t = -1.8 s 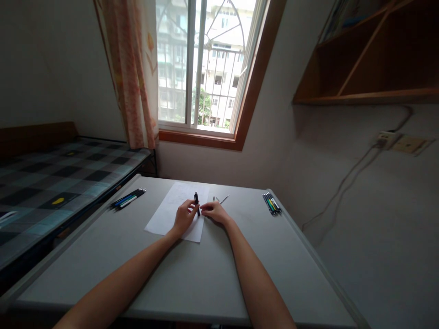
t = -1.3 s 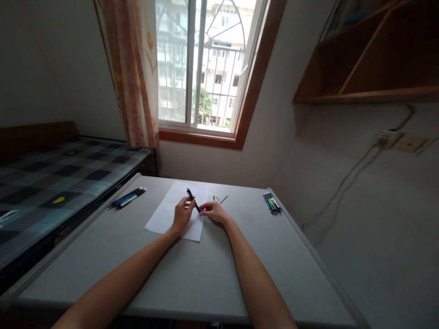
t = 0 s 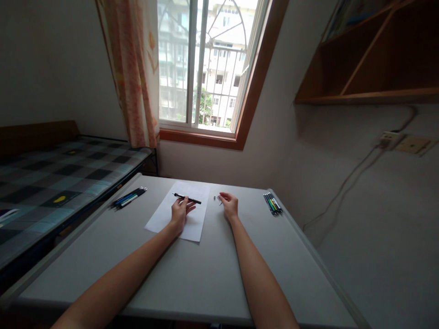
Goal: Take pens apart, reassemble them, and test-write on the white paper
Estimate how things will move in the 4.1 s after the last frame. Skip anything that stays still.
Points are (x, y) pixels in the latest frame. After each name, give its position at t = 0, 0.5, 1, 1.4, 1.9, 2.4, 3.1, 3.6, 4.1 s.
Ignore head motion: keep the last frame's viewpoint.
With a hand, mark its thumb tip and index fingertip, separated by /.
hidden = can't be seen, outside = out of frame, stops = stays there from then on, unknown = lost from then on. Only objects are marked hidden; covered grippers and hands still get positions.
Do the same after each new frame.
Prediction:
short black pen grip sleeve: (198, 202) (198, 203) (198, 203) (199, 204) (204, 201) (231, 189) (234, 195) stops
small metal pen tip cone: (219, 196) (228, 200) stops
right hand: (218, 196)/(219, 194) (230, 199)/(227, 197) (230, 200)/(229, 192) (208, 200)/(206, 196) (203, 204)/(201, 202) (232, 194)/(228, 190) (233, 203)/(230, 198) stops

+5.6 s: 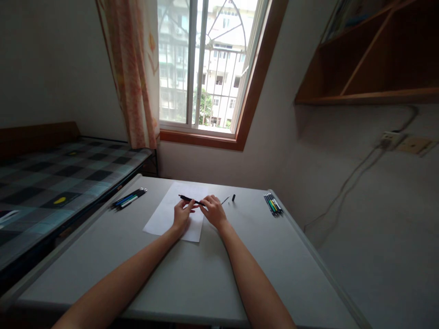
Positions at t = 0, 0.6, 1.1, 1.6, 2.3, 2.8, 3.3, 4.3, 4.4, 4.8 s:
black pen barrel: (191, 200) (243, 190) (240, 198) stops
left hand: (195, 201)/(194, 201) (207, 221)/(207, 216) (208, 226)/(209, 216) stops
right hand: (200, 205)/(199, 204) (245, 197)/(245, 197) (245, 205)/(245, 205) stops

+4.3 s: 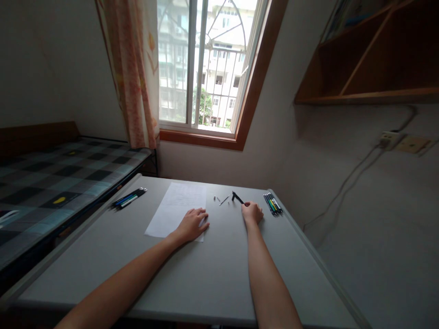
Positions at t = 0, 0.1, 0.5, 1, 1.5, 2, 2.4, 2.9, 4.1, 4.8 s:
left hand: (208, 225)/(209, 216) (208, 225)/(209, 216) (208, 224)/(209, 216) (208, 224)/(209, 216) (208, 225)/(209, 216) (208, 224)/(209, 216) (208, 224)/(210, 216) (208, 225)/(210, 216) (211, 224)/(213, 219) (212, 228)/(204, 235)

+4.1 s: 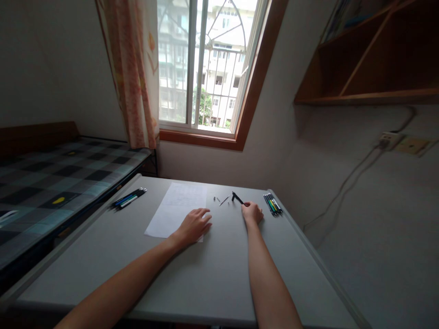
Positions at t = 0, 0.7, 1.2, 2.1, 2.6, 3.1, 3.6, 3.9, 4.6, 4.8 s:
black pen barrel: (239, 199) (239, 198) (239, 198) (239, 198) (239, 198) (239, 198) (239, 198) (240, 200) (244, 194) (237, 188)
left hand: (210, 224)/(213, 220) (212, 228)/(203, 235) stops
right hand: (244, 206)/(245, 205) (242, 203)/(237, 204) (237, 206)/(233, 207) (237, 205)/(233, 207) (252, 203)/(248, 200) (263, 205)/(262, 200) (246, 204)/(248, 200) (244, 205)/(247, 203) (248, 200)/(247, 200) (243, 195)/(243, 194)

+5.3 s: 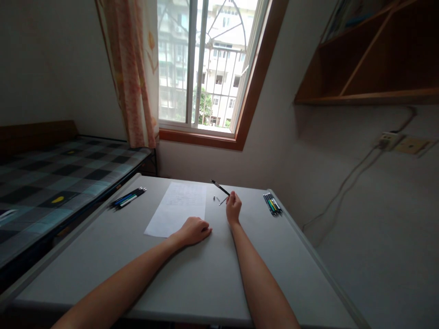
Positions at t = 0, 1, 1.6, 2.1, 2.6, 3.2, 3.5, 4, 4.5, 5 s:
black pen barrel: (222, 188) (209, 215) stops
short black pen grip sleeve: (232, 197) (232, 197) (232, 197) (237, 194) (225, 198) (222, 203) (220, 205) (216, 207) stops
left hand: (211, 229)/(204, 235) (209, 219)/(208, 217) (206, 217)/(204, 217) stops
right hand: (233, 193)/(227, 200) (216, 201)/(220, 210) (236, 201)/(233, 193) (237, 198)/(235, 193) (228, 195)/(229, 194) (226, 201)/(228, 201) (225, 202)/(227, 202) (220, 205)/(221, 204) (217, 208)/(216, 207) (236, 195)/(233, 196)

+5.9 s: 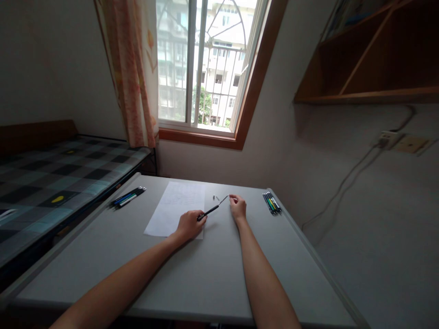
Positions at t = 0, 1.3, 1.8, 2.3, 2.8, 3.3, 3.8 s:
black pen barrel: (207, 212) (206, 211) (207, 213) (208, 213) (202, 201) (204, 202) (206, 206)
short black pen grip sleeve: (215, 207) (215, 207) (216, 208) (218, 208) (208, 194) (211, 196) (214, 201)
small metal pen tip cone: (230, 198) (219, 204) (220, 207) (222, 206) (211, 190) (214, 193) (218, 199)
left hand: (206, 217)/(205, 218) (206, 216)/(205, 217) (207, 218)/(206, 218) (208, 218)/(208, 219) (201, 207)/(203, 207) (202, 208)/(203, 208) (204, 212)/(206, 210)
right hand: (230, 198)/(228, 196) (220, 202)/(218, 202) (218, 202)/(217, 204) (219, 199)/(214, 204) (227, 194)/(221, 199) (228, 201)/(223, 197) (223, 204)/(223, 203)

